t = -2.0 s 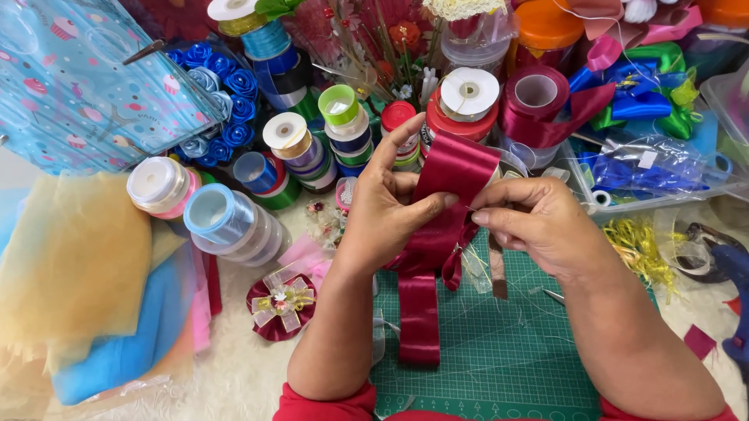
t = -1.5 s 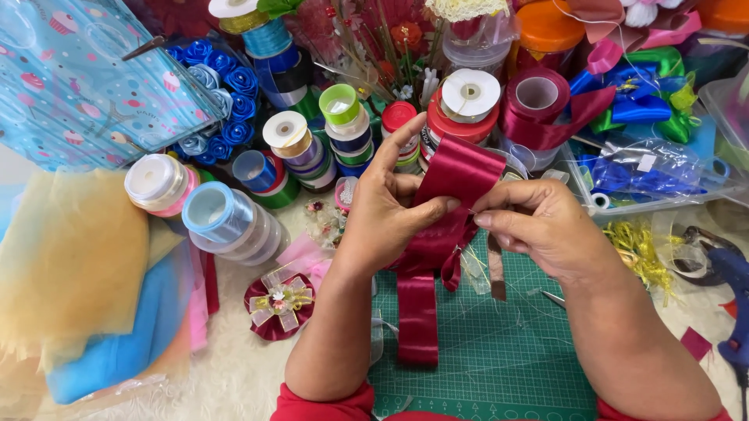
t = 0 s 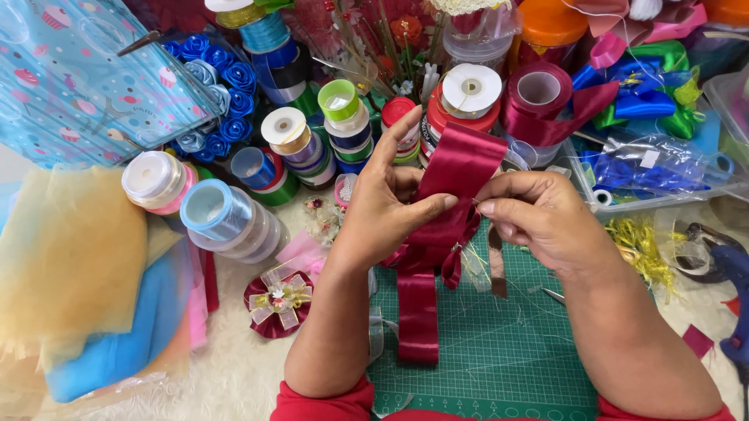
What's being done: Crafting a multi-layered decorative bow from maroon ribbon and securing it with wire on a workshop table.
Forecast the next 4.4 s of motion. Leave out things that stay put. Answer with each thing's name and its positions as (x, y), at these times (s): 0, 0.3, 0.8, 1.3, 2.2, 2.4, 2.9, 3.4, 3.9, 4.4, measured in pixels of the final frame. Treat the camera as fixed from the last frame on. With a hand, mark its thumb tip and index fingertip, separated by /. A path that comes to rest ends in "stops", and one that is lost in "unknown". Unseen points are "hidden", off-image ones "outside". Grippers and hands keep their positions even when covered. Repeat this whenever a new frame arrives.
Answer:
left hand: (455, 205)/(418, 114) (453, 202)/(416, 115) (451, 201)/(422, 113) (450, 200)/(425, 112) (455, 199)/(431, 110) (458, 194)/(431, 129) (457, 186)/(460, 185) (455, 200)/(461, 182) stops

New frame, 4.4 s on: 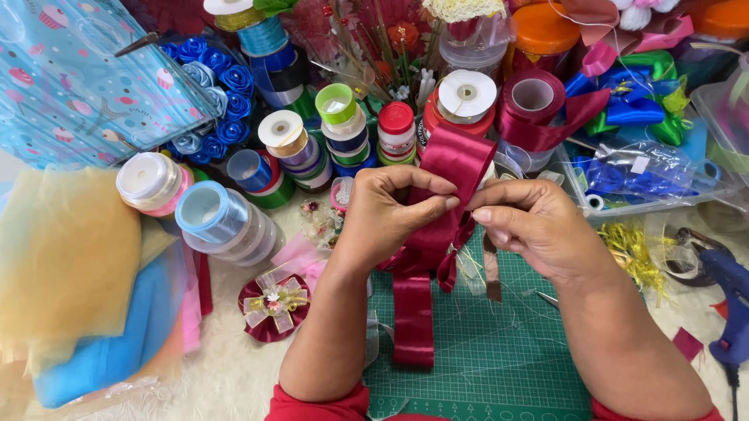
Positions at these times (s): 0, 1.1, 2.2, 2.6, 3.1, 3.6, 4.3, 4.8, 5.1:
maroon satin ribbon loop: (448, 194) (452, 199) (395, 172) (335, 158) (317, 155) (335, 158) (427, 187) stops
needle with white thread: (470, 210) (469, 207) (540, 174) hidden hidden hidden (450, 210) stops
left hand: (456, 205)/(456, 185) (465, 211)/(461, 190) (409, 176)/(402, 165) (353, 161)/(339, 147) (334, 157)/(319, 146) (351, 163)/(336, 151) (441, 200)/(431, 179) stops
right hand: (474, 219)/(464, 207) (469, 214)/(476, 200) (745, 154)/(737, 137) unknown

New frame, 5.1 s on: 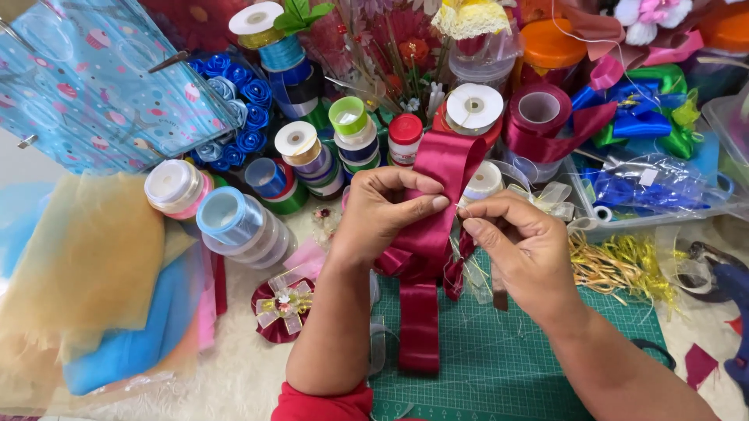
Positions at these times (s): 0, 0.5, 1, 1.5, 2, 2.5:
maroon satin ribbon loop: (434, 196) (442, 206) (447, 208) (452, 209) (454, 202) (455, 200)
needle with white thread: (458, 210) (457, 213) (462, 217) (462, 220) (471, 210) (478, 211)
left hand: (449, 206)/(439, 186) (451, 210)/(444, 190) (457, 215)/(450, 193) (459, 217)/(453, 195) (470, 212)/(461, 192) (471, 209)/(463, 190)
right hand: (469, 214)/(465, 210) (469, 222)/(466, 209) (466, 223)/(463, 213) (466, 222)/(466, 217) (477, 212)/(488, 203) (481, 205)/(490, 200)

